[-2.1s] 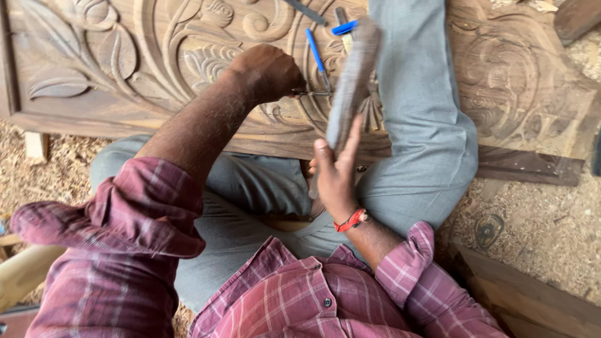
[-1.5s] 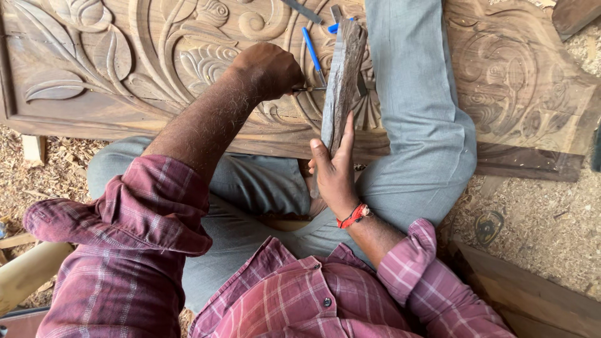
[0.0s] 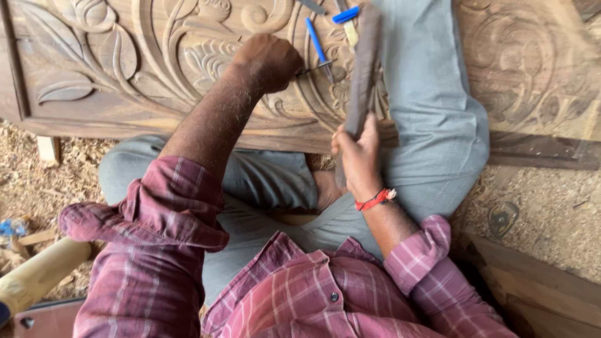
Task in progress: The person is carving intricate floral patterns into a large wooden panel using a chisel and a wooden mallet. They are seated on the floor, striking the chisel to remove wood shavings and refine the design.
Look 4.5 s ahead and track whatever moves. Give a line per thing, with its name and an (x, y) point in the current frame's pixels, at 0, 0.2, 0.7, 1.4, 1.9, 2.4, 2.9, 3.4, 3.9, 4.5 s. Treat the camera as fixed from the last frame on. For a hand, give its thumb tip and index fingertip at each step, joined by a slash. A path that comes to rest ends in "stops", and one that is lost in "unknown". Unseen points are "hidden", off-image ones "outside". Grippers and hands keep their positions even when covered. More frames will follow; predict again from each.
wooden stick mallet: (359, 94) (346, 84) (363, 88) (363, 82) (350, 79) (363, 76) (359, 71) (361, 72) (348, 63) (371, 43)
thin metal chisel: (306, 70) (304, 69) (305, 67) (302, 61) (300, 61) (299, 58) (297, 59) (298, 55) (292, 52) (286, 48)
left hand: (287, 73)/(287, 74) (283, 69)/(282, 72) (285, 69)/(287, 71) (285, 68)/(285, 66) (281, 67)/(276, 68) (277, 64)/(278, 66) (276, 63)/(274, 65) (276, 59)/(275, 61) (277, 65)/(273, 64) (269, 63)/(265, 65)
right hand: (338, 130)/(348, 115) (333, 135)/(347, 100) (343, 127)/(353, 109) (345, 124)/(354, 99) (344, 128)/(351, 104) (348, 119)/(354, 101) (351, 114)/(361, 84) (352, 117)/(362, 83) (347, 107)/(364, 68) (360, 95)/(369, 59)

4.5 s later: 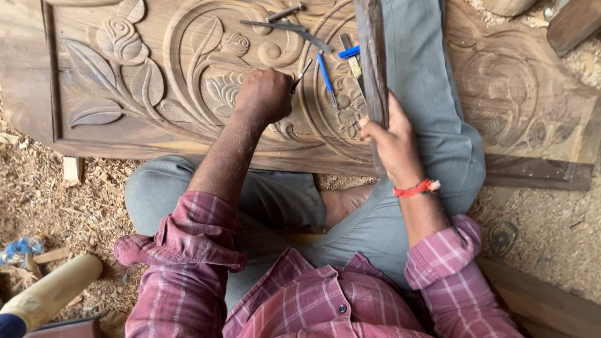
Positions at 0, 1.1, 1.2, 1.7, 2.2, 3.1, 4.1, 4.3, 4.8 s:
wooden stick mallet: (374, 80) (349, 64) (344, 76) (357, 60) (336, 69) (339, 53) (327, 47) (324, 47) (311, 54)
thin metal chisel: (298, 82) (293, 77) (292, 78) (289, 79) (286, 78) (282, 79) (276, 82) stops
left hand: (282, 94)/(278, 96) (281, 98)/(275, 97) (284, 104)/(276, 96) (281, 95)/(272, 97) (280, 100)/(272, 94) (276, 97)/(272, 94) (275, 96)/(269, 97) (276, 91)/(267, 96) (275, 96)/(263, 102)
right hand: (364, 124)/(372, 93) (354, 106)/(360, 60) (359, 115)/(361, 69) (357, 96)/(368, 54) (360, 112)/(360, 66) (345, 86)/(351, 34) (344, 82)/(340, 29) (349, 83)/(343, 27) (334, 84)/(316, 28)

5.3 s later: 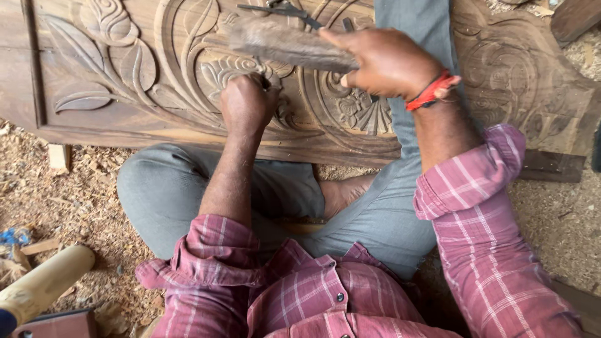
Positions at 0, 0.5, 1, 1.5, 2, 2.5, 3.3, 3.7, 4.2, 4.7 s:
wooden stick mallet: (308, 51) (363, 74) (343, 66) (288, 85) (275, 86) (263, 91) (268, 88) (271, 83) (284, 76) (290, 54)
thin metal chisel: (263, 80) (252, 125) (255, 122) (260, 125) (261, 115) (261, 105) (264, 102) (262, 99) (269, 93) (269, 75)
left hand: (277, 77)/(263, 87) (259, 113)/(256, 112) (261, 114)/(257, 115) (270, 110)/(262, 114) (271, 106)/(268, 127) (266, 102)/(258, 113) (269, 98)/(260, 106) (270, 96)/(258, 100) (273, 92)/(260, 90) (277, 85)/(264, 77)
right hand: (347, 86)/(323, 28) (351, 105)/(355, 92) (335, 115)/(346, 98) (299, 76)/(278, 75) (289, 78)/(257, 71) (281, 86)/(245, 66) (275, 82)/(234, 71) (281, 90)/(239, 62) (299, 87)/(262, 50) (308, 84)/(288, 21)

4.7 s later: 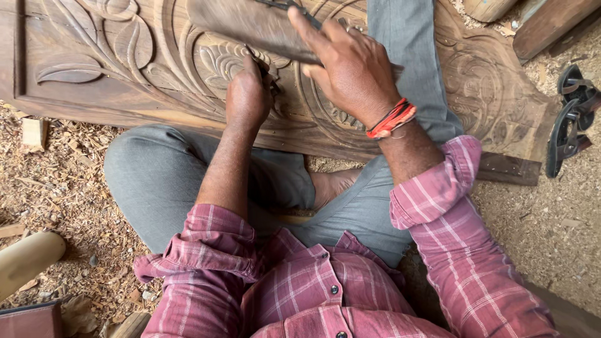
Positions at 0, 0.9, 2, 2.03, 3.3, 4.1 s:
wooden stick mallet: (291, 39) (320, 51) (374, 95) (374, 96) (340, 126) (352, 120)
thin metal chisel: (260, 66) (279, 65) (313, 85) (313, 86) (314, 106) (317, 96)
left hand: (267, 77)/(254, 67) (280, 78)/(267, 66) (298, 87)/(303, 80) (298, 86)/(303, 80) (299, 98)/(299, 103) (296, 91)/(292, 93)
right hand: (305, 72)/(294, 6) (332, 94)/(344, 35) (354, 114)/(361, 107) (354, 115)/(361, 108) (318, 144)/(328, 145) (329, 140)/(340, 133)

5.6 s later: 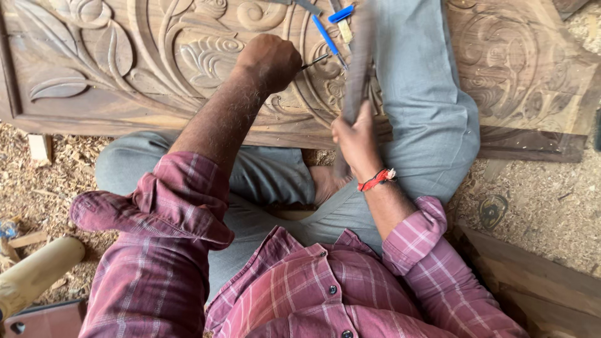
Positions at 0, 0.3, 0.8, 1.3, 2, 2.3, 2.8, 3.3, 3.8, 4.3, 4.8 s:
wooden stick mallet: (355, 86) (359, 80) (348, 73) (346, 62) (333, 50) (329, 40) (341, 21) (316, 22) (328, 9) (295, 7) (293, 9)
thin metal chisel: (308, 64) (305, 62) (298, 56) (293, 49) (286, 46) (283, 43) (277, 44) (272, 42) (266, 45) (253, 47) (246, 55)
left hand: (286, 65)/(278, 72) (288, 64)/(278, 71) (278, 66)/(273, 68) (275, 61)/(267, 66) (269, 63)/(262, 66) (262, 62)/(261, 66) (263, 61)/(255, 64) (260, 65)/(255, 65) (262, 63)/(252, 63) (258, 68)/(252, 68) (251, 66)/(248, 67)
right hand: (335, 120)/(345, 102) (336, 114)/(349, 88) (333, 110)/(359, 78) (337, 101)/(360, 63) (339, 83)/(357, 34) (343, 84)/(351, 30) (340, 56)/outside (344, 64)/(340, 8) (319, 36)/outside (322, 39)/outside (318, 33)/outside

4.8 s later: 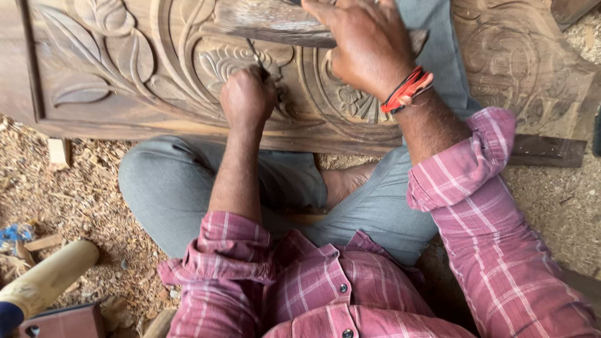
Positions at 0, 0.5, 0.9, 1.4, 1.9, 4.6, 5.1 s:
wooden stick mallet: (310, 26) (354, 74) (362, 81) (324, 70) (270, 47) hidden (311, 30)
thin metal chisel: (260, 66) (246, 94) (252, 96) (256, 90) (257, 79) (261, 57) (263, 57)
left hand: (264, 76)/(261, 78) (255, 90)/(253, 88) (262, 92)/(254, 93) (265, 84)/(260, 87) (272, 79)/(260, 82) (267, 72)/(263, 75) (266, 70)/(263, 77)
right hand: (333, 48)/outside (353, 108)/(352, 91) (356, 100)/(355, 104) (328, 106)/(344, 71) (300, 52)/(270, 21) unknown

